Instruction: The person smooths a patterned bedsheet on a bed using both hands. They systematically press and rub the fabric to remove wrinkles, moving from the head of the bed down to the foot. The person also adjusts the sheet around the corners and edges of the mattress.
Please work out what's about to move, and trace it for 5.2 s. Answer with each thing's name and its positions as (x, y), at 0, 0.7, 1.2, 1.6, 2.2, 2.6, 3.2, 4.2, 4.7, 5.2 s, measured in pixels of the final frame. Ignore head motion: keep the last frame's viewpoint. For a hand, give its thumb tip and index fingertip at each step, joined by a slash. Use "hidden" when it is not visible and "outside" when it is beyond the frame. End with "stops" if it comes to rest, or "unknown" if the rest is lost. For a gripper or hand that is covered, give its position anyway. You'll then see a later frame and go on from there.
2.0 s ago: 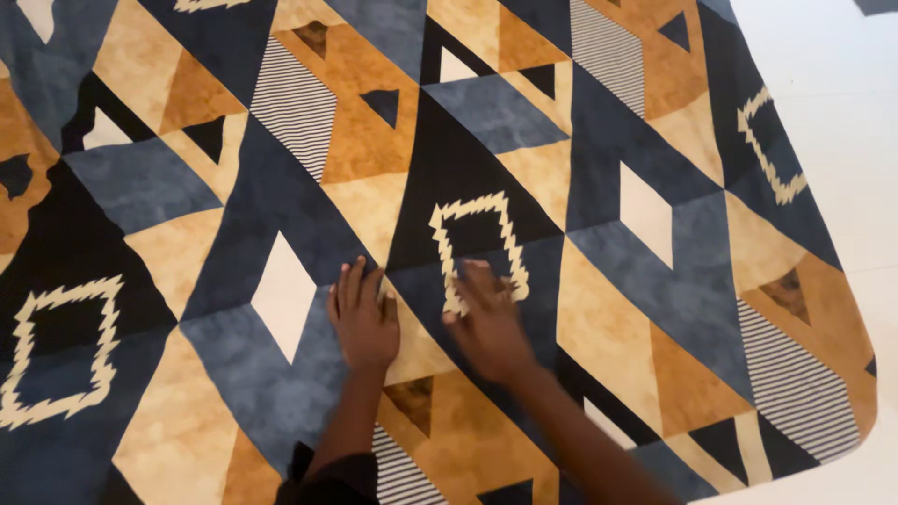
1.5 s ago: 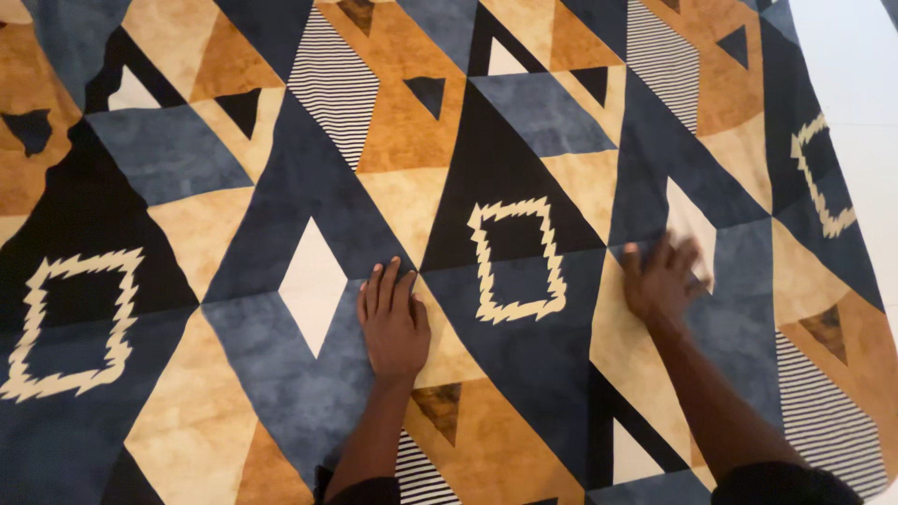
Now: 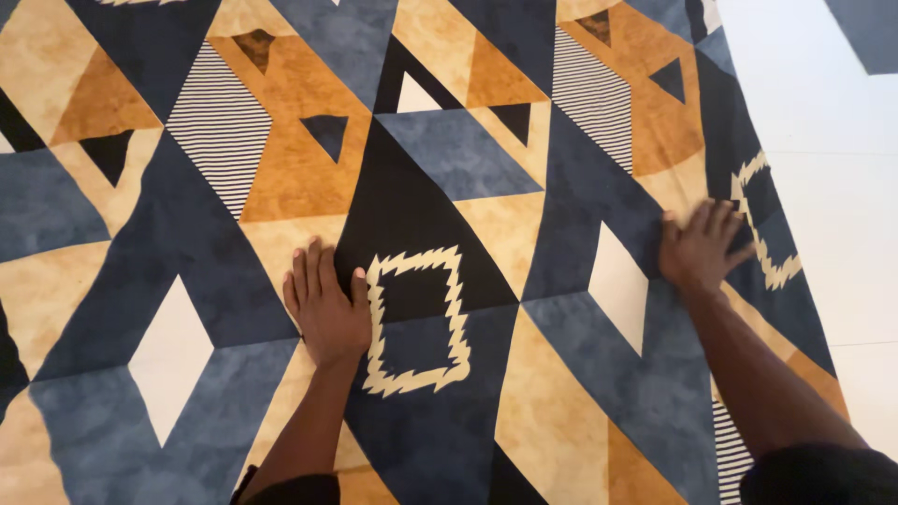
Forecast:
geometric patterned bedsheet: (400, 252) (433, 229) (432, 235) (444, 231) (457, 238) (453, 264) (454, 291) (460, 286) (444, 274) (350, 254)
left hand: (359, 270)/(328, 245) (362, 270)/(333, 243) (363, 269)/(334, 243) (365, 271)/(336, 245) (366, 269)/(337, 242) (370, 279)/(341, 251) (516, 364)/(497, 324) (545, 338)/(527, 290) (545, 345)/(526, 293) (313, 385)/(270, 352)
right hand: (657, 213)/(694, 194) (770, 217)/(788, 222) (803, 242)/(813, 250) (652, 215)/(668, 180) (743, 257)/(779, 238) (773, 311)/(815, 296) (696, 349)/(732, 306) (724, 358)/(768, 330) (604, 382)/(627, 335) (669, 410)/(717, 388)

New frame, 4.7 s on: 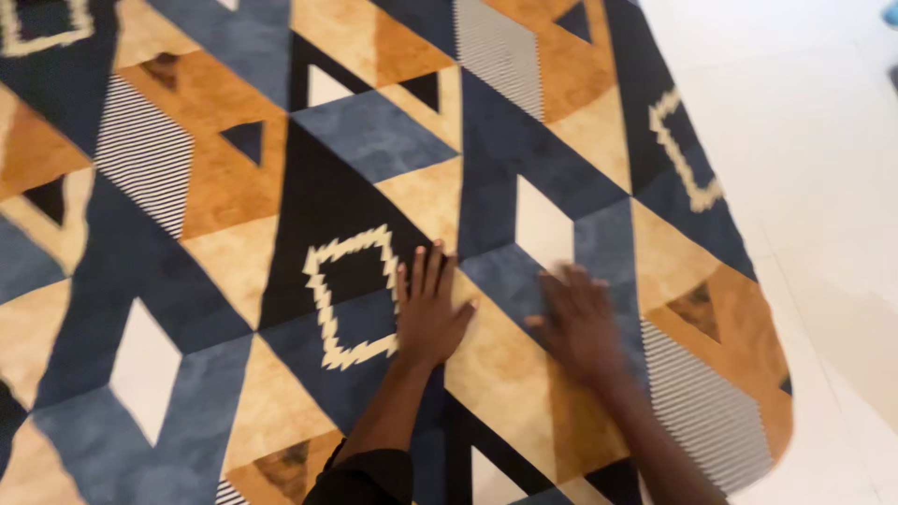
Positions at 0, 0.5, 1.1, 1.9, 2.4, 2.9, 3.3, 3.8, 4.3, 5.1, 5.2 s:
geometric patterned bedsheet: (372, 252) (281, 251) (171, 332) (148, 264) (211, 307) (326, 341) (350, 350) (323, 365) (259, 374) (249, 316) (259, 323)
left hand: (476, 299)/(453, 254) (272, 373)/(226, 352) (294, 466)/(276, 444) (290, 460)/(263, 433) (359, 469)/(329, 438) (367, 473)/(332, 440) (369, 480)/(340, 447) (364, 488)/(335, 457) (356, 503)/(332, 473) (358, 496)/(332, 467) (360, 493)/(334, 465)
right hand: (536, 321)/(551, 275) (602, 334)/(640, 307) (286, 405)/(285, 354) (366, 437)/(373, 385) (386, 466)/(394, 413) (656, 410)/(716, 390) (585, 464)/(599, 409) (496, 485)/(512, 436) (519, 435)/(553, 399) (517, 405)/(542, 371) (429, 420)/(446, 373)

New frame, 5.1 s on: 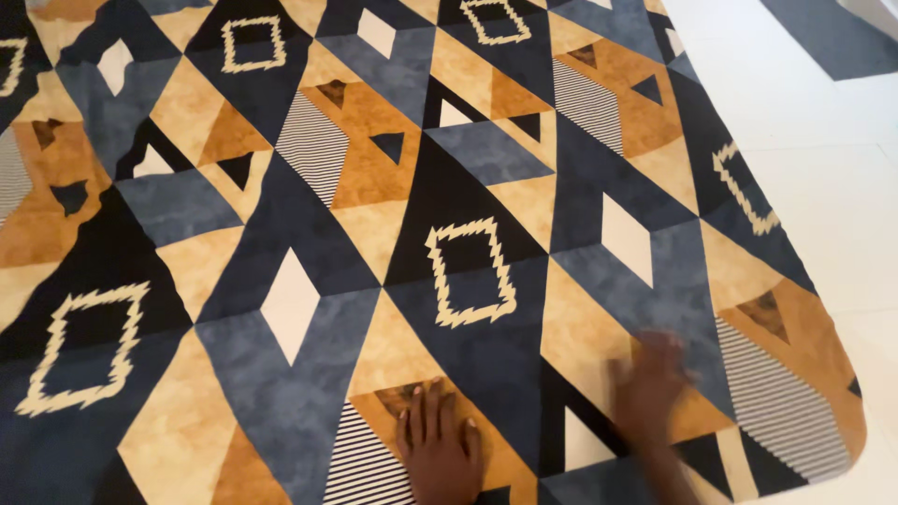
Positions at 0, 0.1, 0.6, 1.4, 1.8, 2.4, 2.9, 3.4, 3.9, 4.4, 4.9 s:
geometric patterned bedsheet: (393, 260) (401, 265) (435, 250) (445, 243) (444, 239) (416, 250) (388, 266) (385, 289) (385, 284) (397, 269) (399, 241)
left hand: (469, 420)/(448, 391) (470, 418)/(449, 391) (489, 346)/(460, 315) (491, 346)/(464, 316) (490, 349)/(463, 319) (474, 408)/(449, 372) (448, 433)/(417, 394) (449, 434)/(416, 396) (449, 435)/(414, 395) (451, 433)/(417, 394) (444, 385)/(412, 353)
right hand: (604, 372)/(630, 341) (526, 374)/(545, 333) (622, 316)/(658, 289) (794, 328)/(841, 320) (710, 336)/(730, 304) (639, 416)/(660, 367) (522, 410)/(539, 365) (603, 378)/(649, 344) (561, 391)/(582, 346) (470, 422)/(474, 375) (631, 360)/(655, 329)

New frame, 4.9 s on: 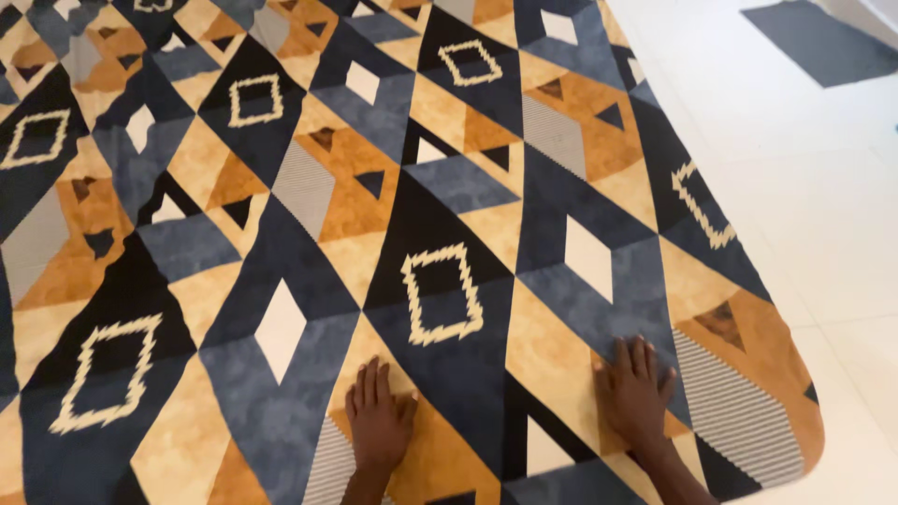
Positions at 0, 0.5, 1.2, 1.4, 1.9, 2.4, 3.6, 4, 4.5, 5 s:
geometric patterned bedsheet: (372, 267) (348, 203) (354, 198) (348, 199) (337, 192) (323, 185) (421, 179) (448, 176) stops
left hand: (414, 395)/(385, 367) (421, 381)/(390, 357) (414, 381)/(391, 362) (412, 379)/(390, 360) (361, 326)/(346, 304) (359, 320)/(345, 304) (451, 233)/(424, 211) stops
right hand: (590, 369)/(613, 338) (514, 380)/(523, 340) (443, 375)/(450, 333) (504, 358)/(514, 321) (423, 322)/(430, 289) (470, 256)/(496, 240) (578, 190)/(605, 170) (503, 192)/(512, 165) (608, 176)/(626, 153) (648, 172)/(663, 153)

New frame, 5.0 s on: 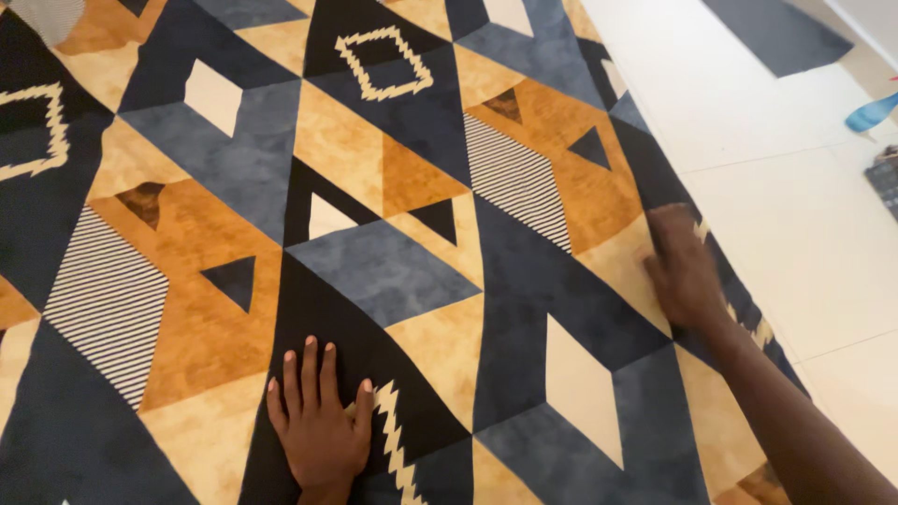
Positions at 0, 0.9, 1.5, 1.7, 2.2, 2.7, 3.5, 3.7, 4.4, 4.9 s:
geometric patterned bedsheet: (358, 267) (386, 272) (391, 271) (397, 270) (428, 279) (434, 325) (442, 396) (440, 401) (386, 469) (287, 434)
left hand: (364, 380)/(327, 345) (383, 298)/(348, 264) (379, 300)/(347, 268) (380, 299)/(348, 267) (380, 299)/(349, 268) (379, 304)/(344, 267) outside outside outside/(380, 484) outside
right hand: (650, 249)/(666, 217) (607, 259)/(628, 221) (383, 260)/(383, 225) (540, 195)/(563, 160) (620, 241)/(633, 204) (689, 322)/(711, 283) (680, 412)/(698, 363) (824, 388)/(886, 382) (570, 491)/(590, 444) (768, 481)/(815, 468)

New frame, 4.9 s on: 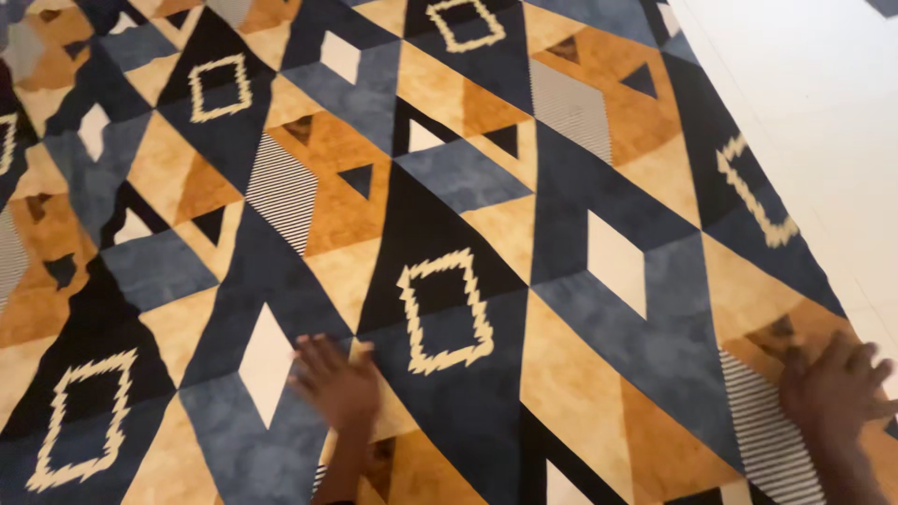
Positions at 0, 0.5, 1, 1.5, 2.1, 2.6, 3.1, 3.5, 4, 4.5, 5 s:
geometric patterned bedsheet: (400, 267) (344, 288) (297, 267) (304, 202) (330, 177) (365, 204) (462, 265) (537, 365) (515, 395) (510, 326) (518, 369)
left hand: (373, 342)/(325, 330) (432, 421)/(428, 402) (360, 402)/(331, 375) (369, 390)/(349, 368) (365, 371)/(345, 352) (395, 403)/(374, 380) (447, 435)/(424, 406) (457, 437)/(433, 408) (472, 429)/(443, 401) (505, 423)/(481, 390) (506, 424)/(482, 390)
right hand: (775, 342)/(820, 332) (433, 361)/(441, 323) (533, 332)/(579, 304) (491, 373)/(509, 332) (491, 389)/(509, 353) (488, 398)/(507, 357) (474, 408)/(494, 362) (480, 451)/(482, 400) (614, 414)/(633, 371) (610, 393)/(619, 345) (595, 425)/(598, 371)

